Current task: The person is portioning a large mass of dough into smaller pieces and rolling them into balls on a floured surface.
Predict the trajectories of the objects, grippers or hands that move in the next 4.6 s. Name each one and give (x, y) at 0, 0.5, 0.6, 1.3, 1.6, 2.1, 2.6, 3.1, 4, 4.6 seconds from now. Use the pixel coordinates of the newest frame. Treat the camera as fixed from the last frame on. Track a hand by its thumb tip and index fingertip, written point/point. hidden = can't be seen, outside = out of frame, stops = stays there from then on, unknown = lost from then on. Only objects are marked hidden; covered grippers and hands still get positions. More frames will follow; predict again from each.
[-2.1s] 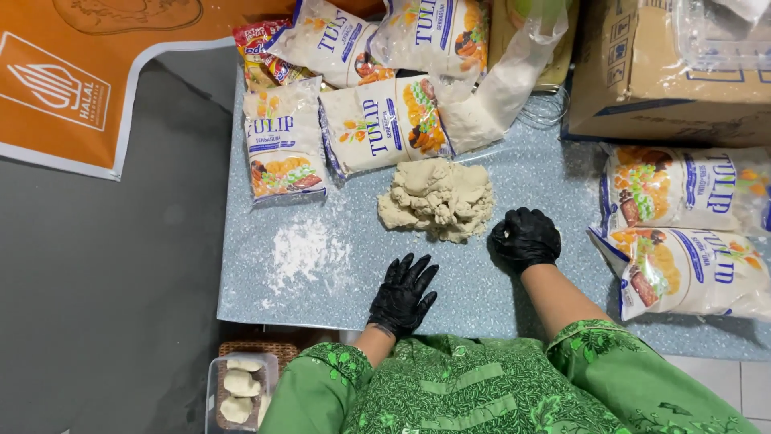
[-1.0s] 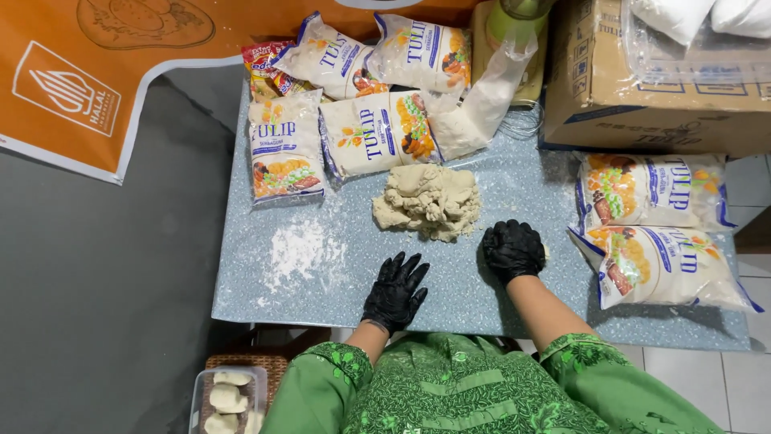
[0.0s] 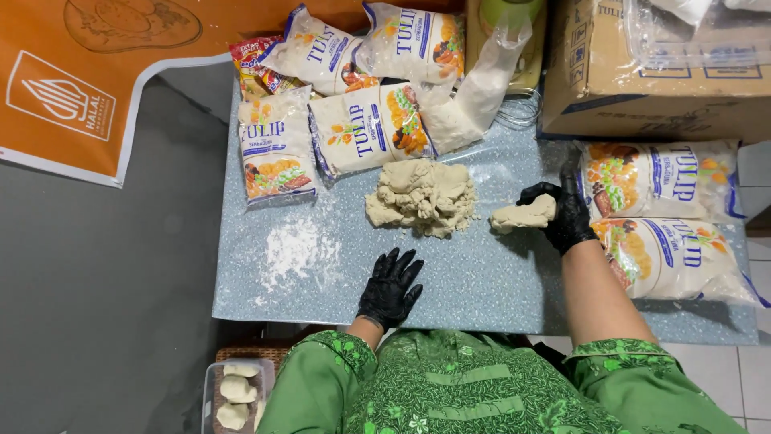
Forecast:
small piece of pale dough: (523, 216) (516, 250) (515, 256) (530, 232) (499, 214) (516, 236) (518, 225) (510, 200) (461, 276) (422, 258)
left hand: (419, 287)/(423, 262) (419, 286)/(422, 260) (419, 285)/(422, 259) (421, 284)/(425, 259) (421, 284)/(425, 259) (419, 285)/(423, 260) (421, 285)/(424, 259) (418, 284)/(421, 258) (465, 294)/(475, 249) (437, 267)/(418, 232)
right hand: (543, 186)/(518, 182) (472, 230)/(483, 211) (472, 218)/(485, 213) (487, 181)/(496, 192) (492, 164)/(497, 184) (507, 211)/(515, 210) (503, 220)/(516, 218) (494, 196)/(502, 192) (503, 247)/(516, 222) (491, 240)/(502, 217)

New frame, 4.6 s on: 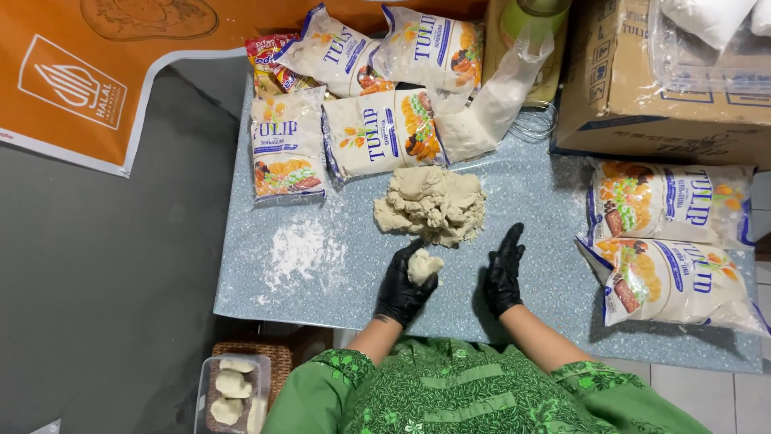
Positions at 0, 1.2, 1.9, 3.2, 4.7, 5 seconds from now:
small piece of pale dough: (423, 266) (417, 273) (428, 280) hidden (497, 269) (499, 268)
left hand: (438, 276)/(421, 240) (430, 286)/(409, 247) (427, 293)/(422, 259) (431, 313)/(428, 299) (422, 344)/(440, 318) (438, 277)/(456, 256)
right hand: (493, 251)/(505, 229) (446, 260)/(441, 245) (446, 289)/(429, 259) (423, 287)/(435, 281) (479, 280)/(500, 249) (487, 280)/(512, 253)

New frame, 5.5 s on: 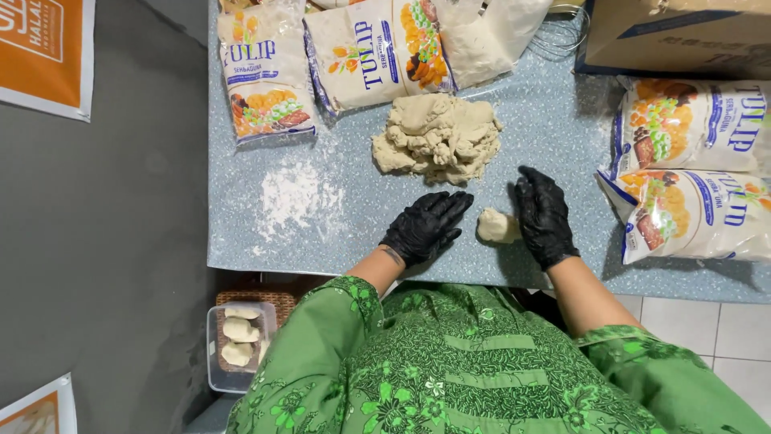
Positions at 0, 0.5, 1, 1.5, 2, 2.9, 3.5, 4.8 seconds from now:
small piece of pale dough: (498, 225) (492, 233) (487, 240) (495, 239) (508, 235) (497, 240) (491, 238) (485, 226)
left hand: (461, 234)/(470, 204) (439, 210)/(441, 186) (459, 216)/(467, 198) (473, 228)/(474, 209) (501, 218)/(500, 185) (483, 238)/(480, 227) (463, 202)/(468, 181) (380, 236)/(394, 207)
right hand: (522, 180)/(521, 168) (477, 230)/(485, 196) (489, 199)/(516, 170) (477, 206)/(487, 174) (516, 210)/(526, 178) (491, 245)/(506, 230) (539, 225)/(548, 188) (488, 195)/(515, 168)

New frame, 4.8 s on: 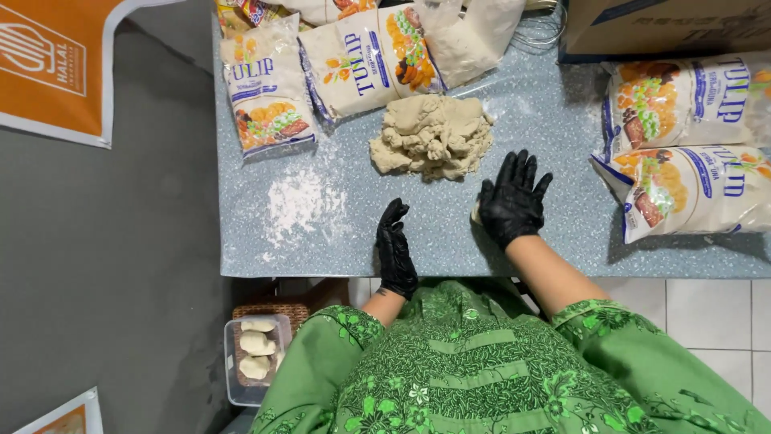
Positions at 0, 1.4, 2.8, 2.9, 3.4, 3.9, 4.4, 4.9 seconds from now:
small piece of pale dough: (485, 213) (486, 219) (508, 212) (491, 218) (500, 227) (509, 238) (511, 233) (513, 228)
left hand: (381, 227)/(393, 200) (485, 230)/(482, 203) (467, 220)/(463, 197) (478, 216)/(474, 193) (495, 235)/(498, 216) (501, 255)/(510, 230) (511, 200)/(509, 174) (516, 192)/(519, 170)
right hand: (486, 183)/(511, 155) (511, 163)/(520, 144) (479, 184)/(476, 156) (496, 177)/(495, 168) (499, 230)/(497, 212) (517, 254)/(511, 233) (513, 201)/(526, 173) (499, 195)/(514, 164)

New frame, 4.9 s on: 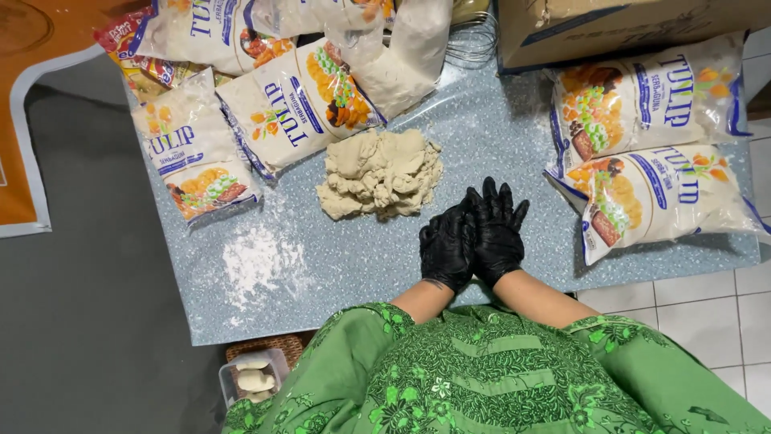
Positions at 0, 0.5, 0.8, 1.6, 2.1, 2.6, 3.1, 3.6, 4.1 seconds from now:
small piece of pale dough: (476, 265) (477, 261) (469, 259) (463, 252) (461, 253) (457, 253) (452, 249) (450, 254) (446, 246)
left hand: (475, 225)/(476, 200) (462, 226)/(470, 205) (463, 280)/(462, 229) (456, 260)/(457, 236) (442, 222)/(446, 199) (461, 255)/(448, 219) (434, 243)/(432, 231) (391, 252)/(402, 237) (438, 260)/(429, 240)
right hand: (461, 222)/(472, 188) (485, 210)/(482, 191) (477, 269)/(472, 236) (458, 266)/(469, 241) (453, 247)/(466, 205) (469, 249)/(468, 213) (463, 227)/(464, 212) (406, 256)/(414, 206) (455, 219)/(464, 186)

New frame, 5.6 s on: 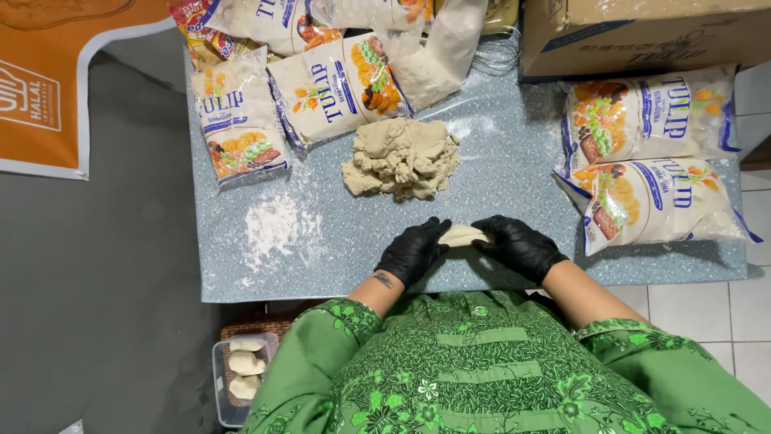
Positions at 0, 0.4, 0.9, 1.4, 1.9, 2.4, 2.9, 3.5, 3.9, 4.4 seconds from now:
left hand: (448, 247)/(451, 220) (458, 248)/(459, 218) (445, 251)/(441, 222) (439, 267)/(431, 233) (458, 250)/(453, 218) (457, 244)/(459, 214) (449, 240)/(433, 222) (436, 249)/(431, 235) (460, 244)/(449, 239) (457, 235)/(441, 240)
right hand: (471, 243)/(470, 227) (474, 235)/(468, 225) (481, 234)/(483, 228) (485, 244)/(487, 229) (475, 240)/(475, 217) (477, 237)/(478, 226) (478, 231)/(487, 229) (487, 243)/(489, 228) (474, 247)/(490, 244) (471, 237)/(489, 237)

